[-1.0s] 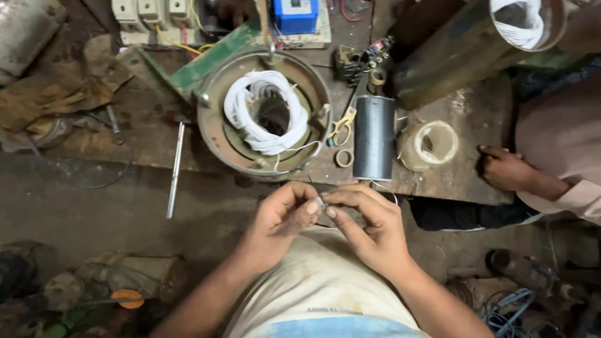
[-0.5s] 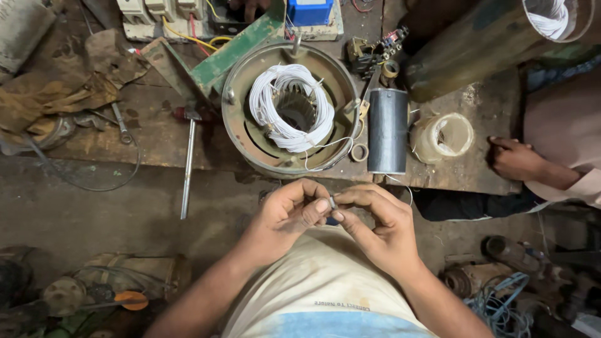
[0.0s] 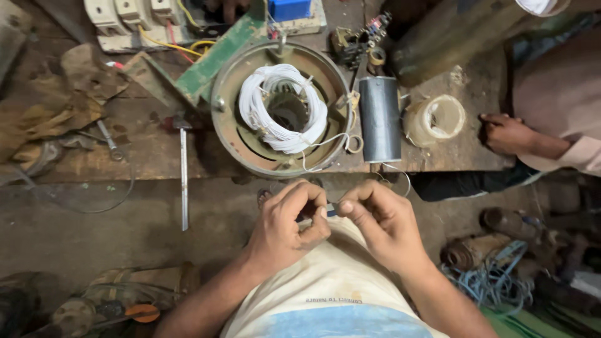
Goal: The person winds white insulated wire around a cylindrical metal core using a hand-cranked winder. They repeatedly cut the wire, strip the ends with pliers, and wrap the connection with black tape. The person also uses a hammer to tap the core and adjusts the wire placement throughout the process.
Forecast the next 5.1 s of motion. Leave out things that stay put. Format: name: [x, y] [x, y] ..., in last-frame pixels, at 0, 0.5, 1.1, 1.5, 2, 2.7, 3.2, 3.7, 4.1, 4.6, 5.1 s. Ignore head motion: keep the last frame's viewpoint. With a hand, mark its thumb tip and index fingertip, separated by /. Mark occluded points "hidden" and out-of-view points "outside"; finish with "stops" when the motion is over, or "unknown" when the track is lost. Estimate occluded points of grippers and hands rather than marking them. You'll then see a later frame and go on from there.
strip of black tape: [331, 211] [380, 202] [358, 221] [343, 210] [362, 193] [342, 146] [330, 153] [327, 156] [330, 162] [347, 180] [318, 137]
white lead wire: [326, 152] [326, 152] [326, 152] [326, 152] [326, 152] [342, 138] [341, 140] [342, 141] [341, 142] [334, 145] [328, 143]
left hand: [322, 212]/[318, 203] [352, 223]/[346, 208] [350, 220]/[352, 220] [308, 208]/[304, 200] [364, 202]/[355, 190] [322, 160]/[318, 151] [314, 167]/[321, 146] [313, 165]/[320, 148] [317, 164]/[321, 150] [316, 167]/[318, 154] [326, 164]/[323, 152]
right hand: [347, 206]/[348, 205] [394, 215]/[391, 215] [367, 229]/[367, 224] [378, 211]/[375, 209] [366, 198]/[361, 189] [365, 145]/[359, 146] [333, 163]/[335, 165] [330, 161]/[335, 164] [351, 155]/[352, 147] [344, 154]/[340, 146] [333, 139]/[330, 128]

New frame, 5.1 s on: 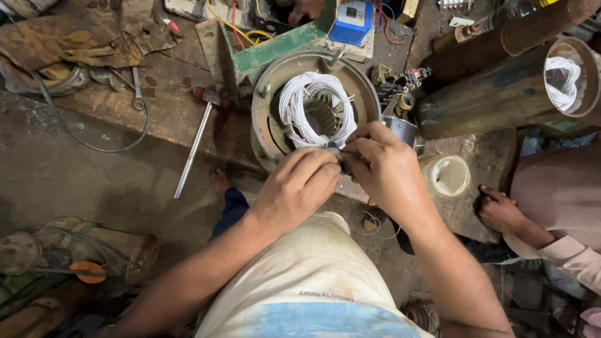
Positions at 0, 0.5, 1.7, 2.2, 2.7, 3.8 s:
strip of black tape: [335, 153] [364, 176] [334, 152] [340, 155] [339, 166] [339, 156]
white lead wire: [342, 161] [340, 166] [347, 169] [342, 171] [348, 176] [346, 174]
right hand: [347, 159]/[349, 149] [353, 178]/[352, 156] [352, 148]/[353, 140] [356, 191]/[348, 172] [358, 161]/[359, 144] [345, 147]/[354, 142]

